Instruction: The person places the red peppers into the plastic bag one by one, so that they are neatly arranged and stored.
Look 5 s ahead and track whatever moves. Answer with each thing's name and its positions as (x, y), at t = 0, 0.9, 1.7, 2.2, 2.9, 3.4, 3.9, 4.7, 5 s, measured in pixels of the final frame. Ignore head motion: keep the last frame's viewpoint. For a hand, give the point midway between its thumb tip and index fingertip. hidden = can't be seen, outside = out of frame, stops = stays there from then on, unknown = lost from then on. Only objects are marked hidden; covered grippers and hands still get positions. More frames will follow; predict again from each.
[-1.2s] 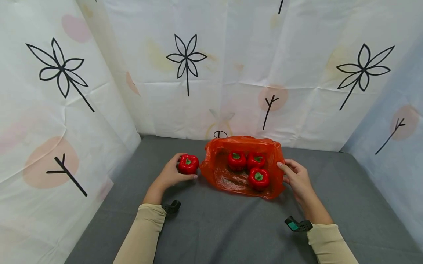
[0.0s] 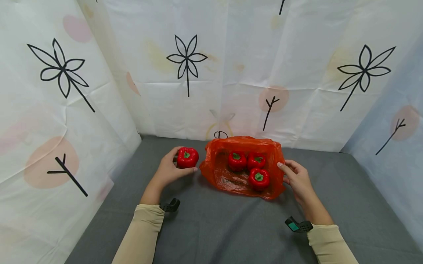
red bell pepper: (187, 158) (192, 156) (200, 157) (205, 160) (216, 165) (227, 171) (236, 173) stops
left hand: (190, 159) (195, 158) (204, 158) (210, 162) (221, 168) (231, 172) (239, 174) stops

